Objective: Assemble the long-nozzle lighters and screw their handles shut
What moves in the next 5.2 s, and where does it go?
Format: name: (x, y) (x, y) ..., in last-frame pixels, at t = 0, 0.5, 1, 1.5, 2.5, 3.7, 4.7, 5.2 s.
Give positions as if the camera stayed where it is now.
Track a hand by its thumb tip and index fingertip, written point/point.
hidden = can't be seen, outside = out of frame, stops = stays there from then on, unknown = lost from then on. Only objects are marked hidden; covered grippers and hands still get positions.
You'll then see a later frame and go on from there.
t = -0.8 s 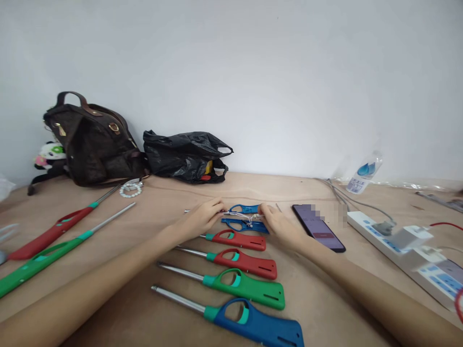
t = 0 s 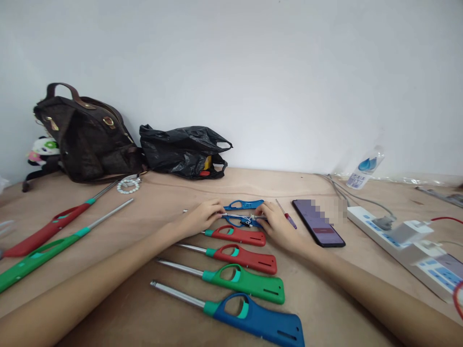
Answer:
left hand: (222, 213)/(224, 217) (220, 214)/(224, 217) (221, 219)/(224, 224) (220, 220)/(226, 224) (220, 219)/(226, 221) (232, 219)/(240, 214) (233, 219)/(236, 222) unknown
right hand: (260, 218)/(258, 219) (257, 220)/(255, 220) (259, 222)/(256, 223) (259, 222)/(257, 225) (251, 226)/(253, 229) (248, 218)/(245, 221) (258, 226)/(254, 227) (259, 224)/(255, 225)

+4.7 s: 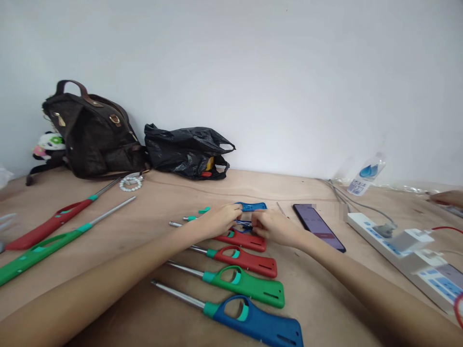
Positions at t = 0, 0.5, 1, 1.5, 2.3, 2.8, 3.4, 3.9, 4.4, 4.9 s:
right hand: (258, 229)/(255, 230) (260, 226)/(256, 228) (259, 227)/(256, 229) (259, 227)/(248, 221) (257, 224)/(243, 223) (258, 226)/(242, 222) (256, 227)/(253, 225) (256, 226)/(255, 227) (256, 227)/(256, 231) (258, 227)/(256, 232)

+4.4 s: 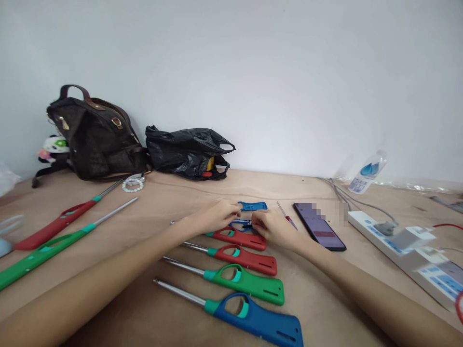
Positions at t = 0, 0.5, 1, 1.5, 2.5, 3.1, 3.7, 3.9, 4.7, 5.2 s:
small teal lighter trigger: (205, 210) (205, 210) (217, 208) (238, 220) (235, 207) (241, 220) stops
left hand: (235, 215)/(238, 220) (213, 205)/(216, 206) (211, 212)/(217, 211) (232, 225)/(238, 222) (239, 214)/(243, 213) (242, 226)/(244, 224) (245, 228)/(245, 226) (242, 227)/(245, 229) (232, 221)/(241, 231) (233, 219)/(244, 222)

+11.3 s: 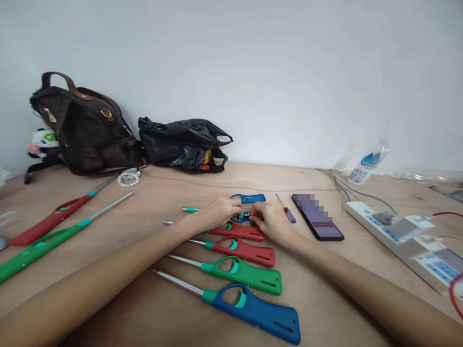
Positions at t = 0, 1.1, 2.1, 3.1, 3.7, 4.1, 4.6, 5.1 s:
lighter mechanism with long metal nozzle: (239, 215) (242, 214) (234, 216) (235, 216) (233, 216) stops
left hand: (233, 212)/(240, 219) (235, 218)/(237, 222) (232, 215)/(235, 217) (230, 214)/(233, 219) (225, 215)/(230, 221) (221, 216)/(232, 220) (222, 213)/(231, 219) (223, 214)/(229, 218)

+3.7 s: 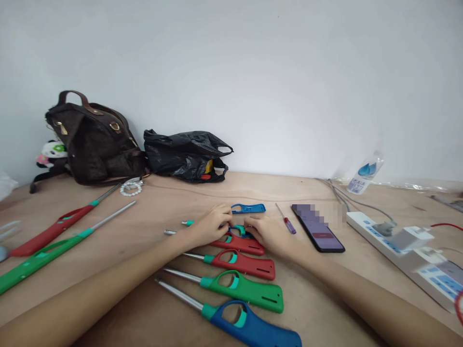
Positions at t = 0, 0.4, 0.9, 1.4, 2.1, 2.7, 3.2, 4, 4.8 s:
left hand: (226, 225)/(231, 231) (222, 226)/(233, 231) (224, 223)/(232, 229) (224, 224)/(230, 228) (221, 225)/(223, 228) (219, 224)/(220, 230) (220, 225)/(222, 231) (221, 224)/(227, 225) (225, 227)/(227, 227)

